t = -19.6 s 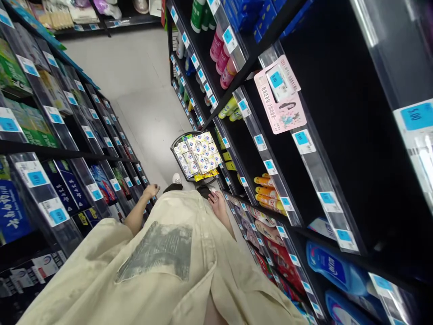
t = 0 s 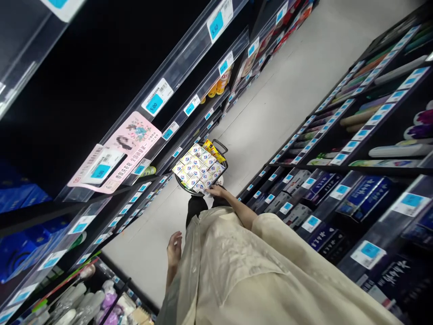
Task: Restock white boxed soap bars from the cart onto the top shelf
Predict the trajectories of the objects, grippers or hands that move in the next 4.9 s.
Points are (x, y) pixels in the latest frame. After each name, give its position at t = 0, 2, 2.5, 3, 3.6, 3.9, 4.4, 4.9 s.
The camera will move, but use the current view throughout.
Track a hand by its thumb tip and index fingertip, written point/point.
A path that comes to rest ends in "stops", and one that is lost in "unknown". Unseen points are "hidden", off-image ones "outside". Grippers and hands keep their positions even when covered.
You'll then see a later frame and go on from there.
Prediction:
white and yellow soap box: hidden hidden hidden hidden (192, 221) (187, 218) (201, 221) (219, 220)
white and yellow soap box: hidden (196, 172) (198, 174) (215, 183) (242, 166) (245, 167) stops
right hand: (203, 191)/(210, 193) (192, 174)/(200, 168) (193, 175)/(199, 170) (217, 180)/(218, 178) (250, 163)/(247, 165) (256, 163)/(250, 164) (252, 166)/(246, 166) (255, 166)/(247, 167)

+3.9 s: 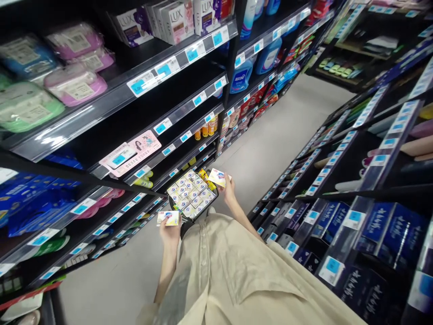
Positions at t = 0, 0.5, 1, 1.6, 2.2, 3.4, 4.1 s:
white and yellow soap box: (168, 218) (176, 210) (191, 212) (192, 215) (187, 217) (189, 216) (185, 220)
white and yellow soap box: (218, 178) (215, 179) (216, 179) (215, 180) (215, 180) (247, 188) (246, 192)
left hand: (168, 216)/(165, 213) (182, 211)/(172, 205) (185, 213)/(192, 204) (188, 215)/(195, 214) (186, 215)/(194, 214) (186, 215)/(196, 215) (187, 216)/(181, 212)
right hand: (224, 173)/(223, 178) (221, 175)/(220, 178) (223, 175)/(221, 179) (221, 175)/(220, 180) (221, 175)/(220, 179) (234, 179)/(231, 191) (233, 180)/(228, 193)

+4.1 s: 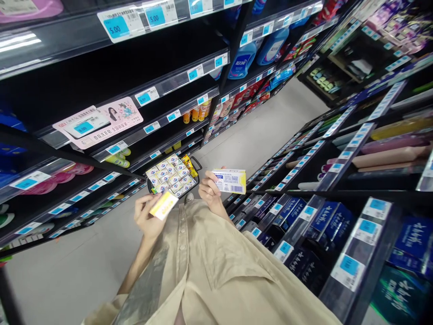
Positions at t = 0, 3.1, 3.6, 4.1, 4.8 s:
white and yellow soap box: (164, 205) hidden (25, 152) outside outside

